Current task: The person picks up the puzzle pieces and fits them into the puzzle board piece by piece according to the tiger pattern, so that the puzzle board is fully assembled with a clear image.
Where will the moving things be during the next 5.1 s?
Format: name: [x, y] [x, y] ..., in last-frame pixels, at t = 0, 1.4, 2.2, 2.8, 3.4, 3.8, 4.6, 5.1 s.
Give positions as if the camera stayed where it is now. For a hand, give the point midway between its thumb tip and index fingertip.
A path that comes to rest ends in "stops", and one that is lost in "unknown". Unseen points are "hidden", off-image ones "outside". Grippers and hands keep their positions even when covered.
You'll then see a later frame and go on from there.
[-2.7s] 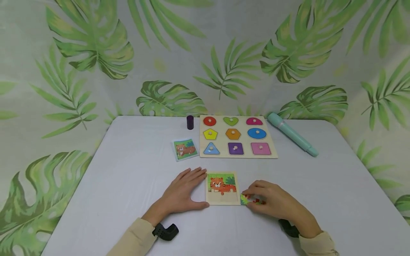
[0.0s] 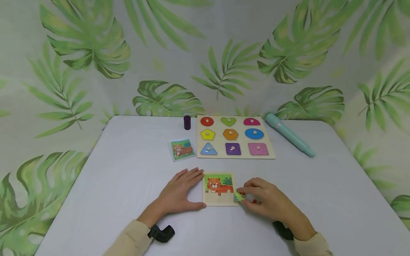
green jigsaw piece with leaves and tiger paw: [239, 197] [233, 194] [222, 194] [217, 191] [212, 195] [211, 195] stops
right hand: [243, 197] [237, 197] [226, 196] [220, 193] [215, 196] stops

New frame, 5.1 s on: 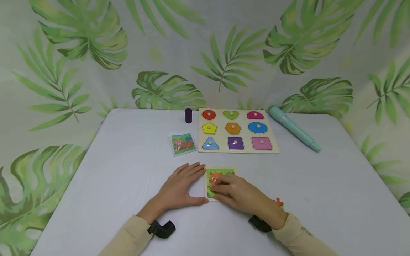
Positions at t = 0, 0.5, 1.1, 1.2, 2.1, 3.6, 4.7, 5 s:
right hand: [215, 195] [216, 194] [221, 193] [224, 191] [245, 187] [255, 197] [262, 198] [262, 198]

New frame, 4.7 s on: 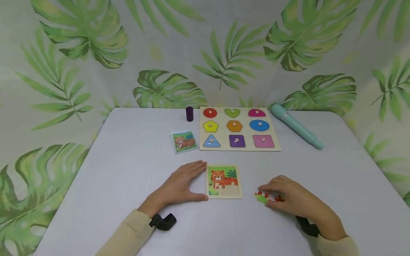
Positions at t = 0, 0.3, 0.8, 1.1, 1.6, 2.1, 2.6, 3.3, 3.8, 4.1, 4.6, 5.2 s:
jigsaw piece with tiger belly and grass: [263, 198] [262, 198] [262, 197] [262, 196] [262, 196] [262, 195] [259, 195] [254, 194] [250, 190] [248, 186] [242, 184] [236, 183]
right hand: [264, 196] [264, 196] [263, 196] [264, 196] [264, 196] [264, 195] [262, 195] [257, 194] [253, 191] [251, 187] [245, 185] [239, 183]

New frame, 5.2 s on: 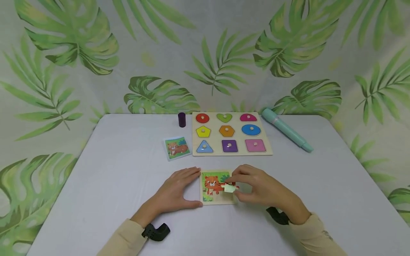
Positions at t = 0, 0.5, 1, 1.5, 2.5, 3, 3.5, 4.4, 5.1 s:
jigsaw piece with tiger belly and grass: [229, 188] [226, 191] [222, 195] [220, 195] stops
right hand: [233, 187] [229, 190] [225, 194] [224, 195] [221, 196] stops

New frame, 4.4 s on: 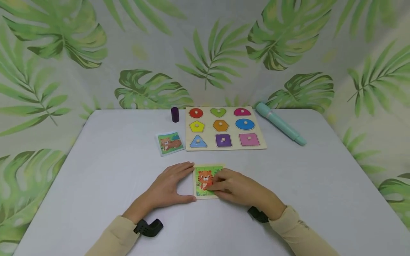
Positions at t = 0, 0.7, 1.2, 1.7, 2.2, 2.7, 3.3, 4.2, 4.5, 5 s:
right hand: [214, 191] [214, 189] [218, 186] [227, 185] [242, 184] [252, 185] [259, 189] [267, 195] [267, 196] [266, 199]

